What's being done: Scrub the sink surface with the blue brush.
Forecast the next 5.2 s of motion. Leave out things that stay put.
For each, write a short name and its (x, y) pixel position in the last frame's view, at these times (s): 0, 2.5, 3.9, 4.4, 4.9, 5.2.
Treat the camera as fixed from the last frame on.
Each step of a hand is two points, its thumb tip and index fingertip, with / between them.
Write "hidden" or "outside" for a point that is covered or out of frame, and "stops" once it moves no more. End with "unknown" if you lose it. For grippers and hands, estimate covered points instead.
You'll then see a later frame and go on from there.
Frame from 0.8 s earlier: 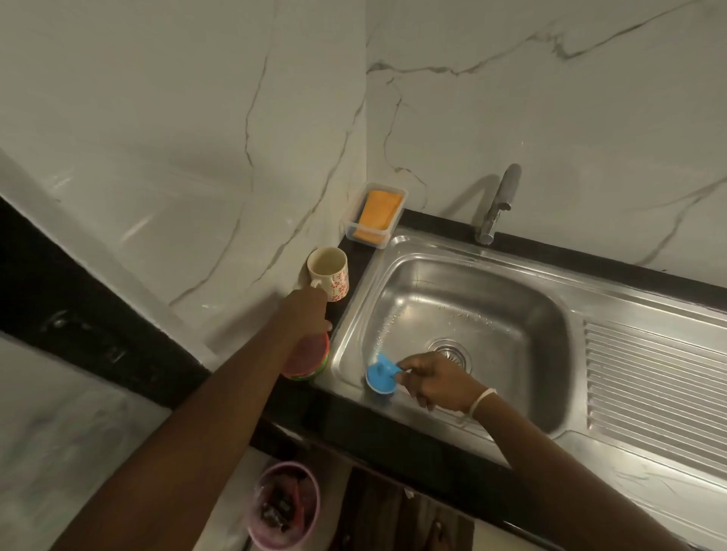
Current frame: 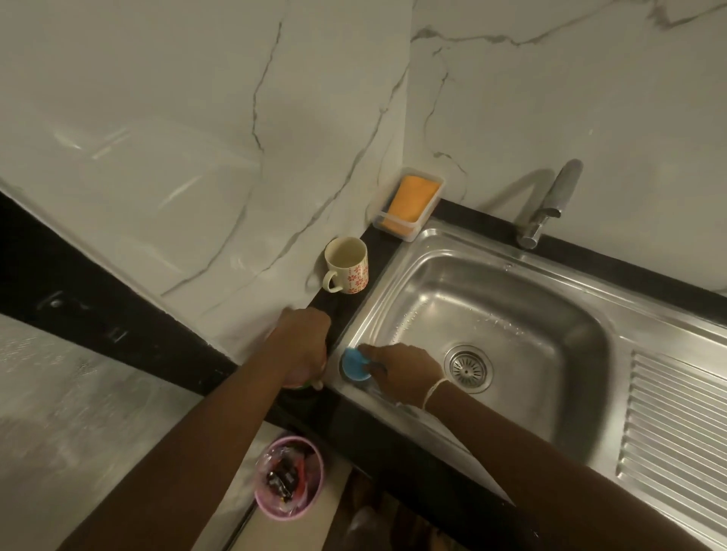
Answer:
blue scrub brush: (358, 364) (487, 250) (707, 326) (722, 331) outside (671, 334)
left hand: (327, 378)/(321, 339) (426, 256)/(426, 248) (511, 254)/(508, 252) (587, 317)/(600, 285) (657, 350)/(657, 291) (675, 368)/(651, 288)
right hand: (369, 362)/(361, 342) (490, 250)/(498, 242) (708, 332)/(709, 336) (718, 341)/(722, 333) outside (686, 349)/(682, 339)

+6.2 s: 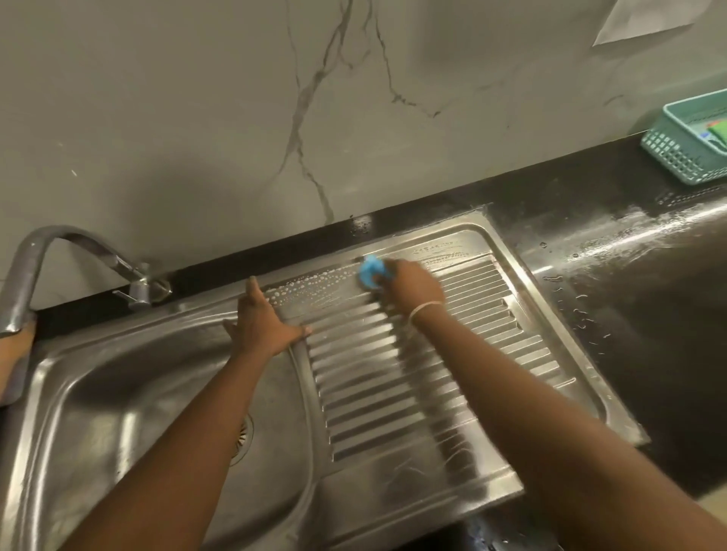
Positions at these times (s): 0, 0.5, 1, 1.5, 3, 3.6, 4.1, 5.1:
blue scrub brush: (374, 272) (336, 270) (458, 231) (516, 282) (493, 253) (525, 337) (467, 260) (513, 343)
left hand: (314, 329)/(250, 275) (313, 329)/(253, 279) (315, 331)/(250, 281) (329, 323)/(300, 283) (412, 371)/(417, 348) (406, 373)/(416, 349) (412, 364)/(414, 351) (415, 368)/(413, 351)
right hand: (380, 277)/(381, 273) (349, 278)/(351, 273) (463, 236)/(464, 235) (514, 285)/(518, 281) (489, 258)/(498, 252) (528, 342)/(533, 329) (472, 263)/(472, 258) (519, 351)/(515, 341)

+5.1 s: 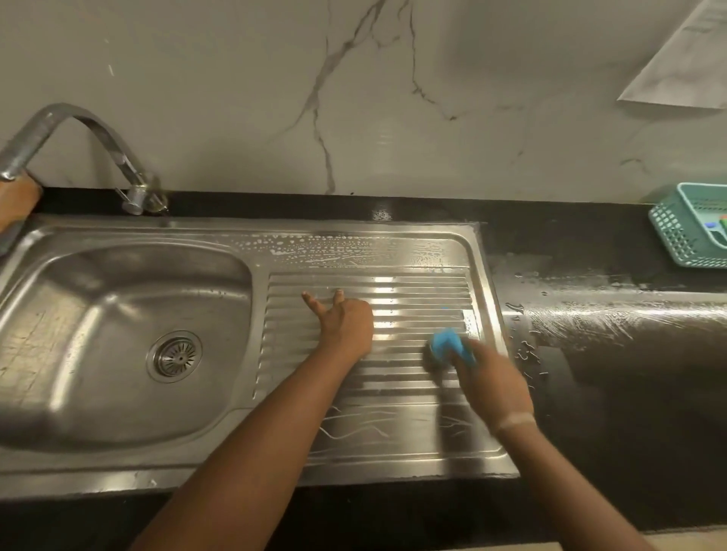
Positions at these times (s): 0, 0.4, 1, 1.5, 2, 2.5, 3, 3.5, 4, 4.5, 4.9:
blue scrub brush: (450, 347) (435, 278) (423, 367) (392, 279) (365, 368) (251, 267) outside outside outside outside (316, 367)
left hand: (357, 342)/(362, 328) (355, 340)/(363, 325) (349, 346)/(345, 320) (341, 346)/(342, 318) (238, 349)/(255, 320) (86, 329)/(93, 299) outside outside outside outside (269, 373)/(253, 333)
right hand: (452, 355)/(454, 346) (436, 282)/(439, 285) (429, 375)/(429, 357) (395, 282)/(400, 288) (363, 379)/(375, 370) (242, 274)/(259, 268) outside outside outside outside (314, 376)/(325, 358)

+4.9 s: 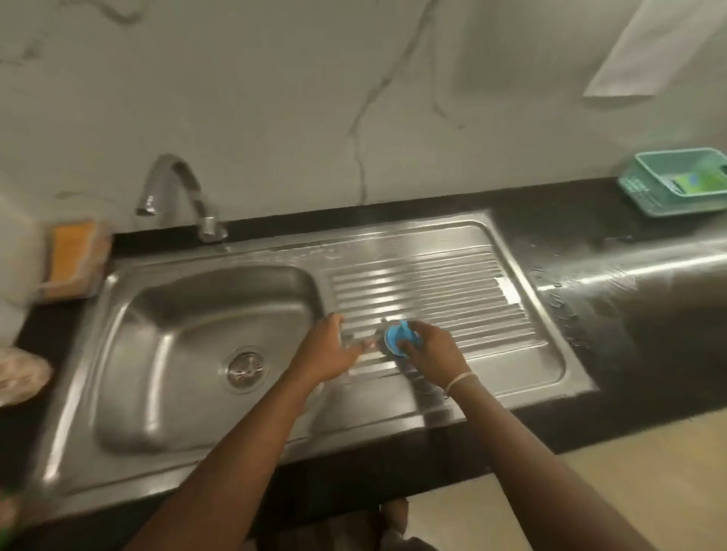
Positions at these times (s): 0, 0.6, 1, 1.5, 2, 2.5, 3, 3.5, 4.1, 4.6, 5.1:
blue scrub brush: (400, 337) (331, 362) (484, 338) (341, 342) (437, 310) (459, 301) (335, 318) (502, 280) (438, 283) (324, 300) (503, 261)
left hand: (376, 339)/(344, 317) (330, 309)/(328, 324) (336, 323)/(333, 339) (319, 304)/(322, 336) (330, 292)/(326, 324) (329, 288)/(339, 325) (330, 279)/(338, 316) (345, 276)/(349, 317) (320, 266)/(338, 307) (301, 266)/(329, 301) (303, 245)/(315, 278)
right hand: (402, 343)/(404, 330) (339, 364)/(339, 360) (486, 346)/(491, 331) (344, 353)/(345, 344) (437, 319)/(444, 317) (465, 311)/(466, 300) (340, 333)/(336, 326) (500, 286)/(504, 289) (437, 288)/(438, 284) (328, 306)/(329, 305) (504, 264)/(510, 266)

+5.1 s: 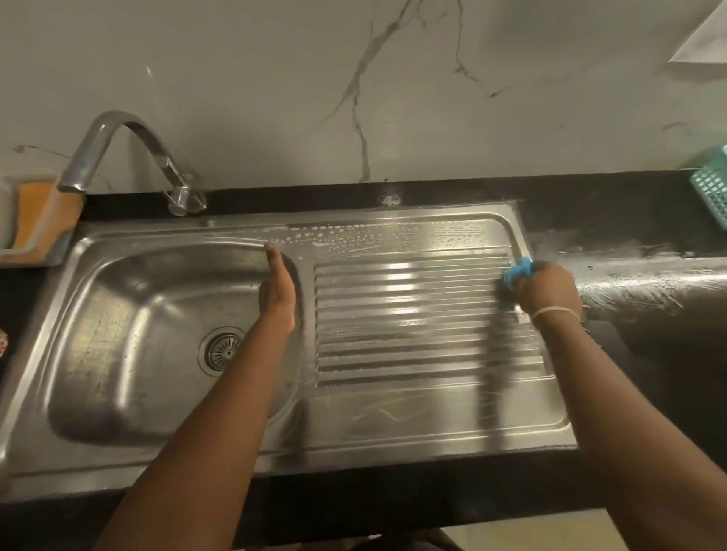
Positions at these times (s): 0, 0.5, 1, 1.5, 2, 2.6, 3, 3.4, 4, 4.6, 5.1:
blue scrub brush: (518, 273) (326, 276) (385, 255) (464, 251) (279, 258) (510, 251) (356, 307) (511, 312) (504, 391) (375, 416) (409, 425)
left hand: (268, 239)/(292, 270) (254, 246)/(293, 274) (272, 241)/(295, 277) (269, 230)/(291, 258) (252, 243)/(286, 263) (309, 240)/(315, 283) (294, 283)/(314, 324) (298, 313)/(309, 362) (244, 362)/(262, 404) (244, 365)/(267, 404) (283, 364)/(293, 398)
right hand: (518, 278)/(525, 279) (324, 281)/(329, 285) (386, 260)/(390, 269) (460, 258)/(469, 253) (276, 270)/(283, 267) (507, 255)/(511, 257) (360, 320)/(362, 308) (504, 321)/(508, 315) (497, 399)/(506, 389) (361, 431)/(376, 417) (411, 435)/(418, 429)

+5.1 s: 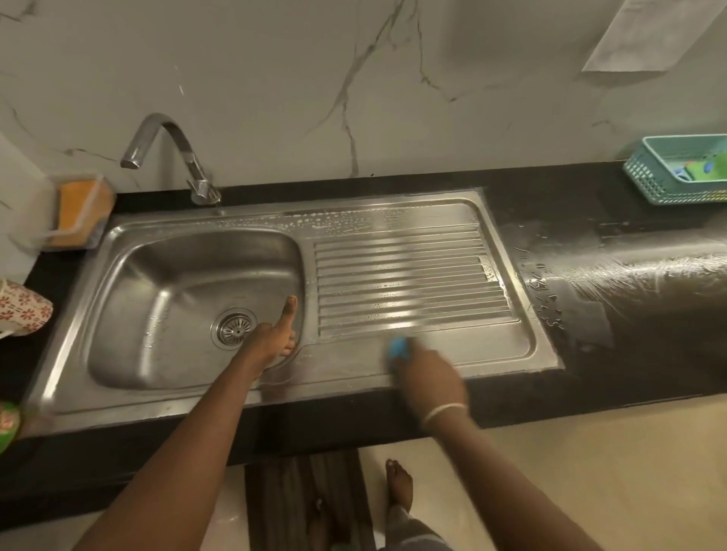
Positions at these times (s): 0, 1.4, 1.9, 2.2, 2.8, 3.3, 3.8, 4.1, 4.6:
blue scrub brush: (399, 350) (432, 327) (475, 343) (242, 369) hidden hidden (188, 375) (355, 353) (257, 364)
left hand: (295, 297)/(301, 340) (302, 348)/(294, 357) (292, 362)/(294, 351) (187, 353)/(197, 342) outside outside outside (152, 387)/(142, 334) (247, 322)/(246, 315)
right hand: (400, 356)/(406, 354) (432, 331)/(436, 324) (470, 352)/(479, 342) (232, 382)/(241, 364) outside outside (179, 385)/(193, 374) (350, 362)/(362, 355) (252, 372)/(265, 358)

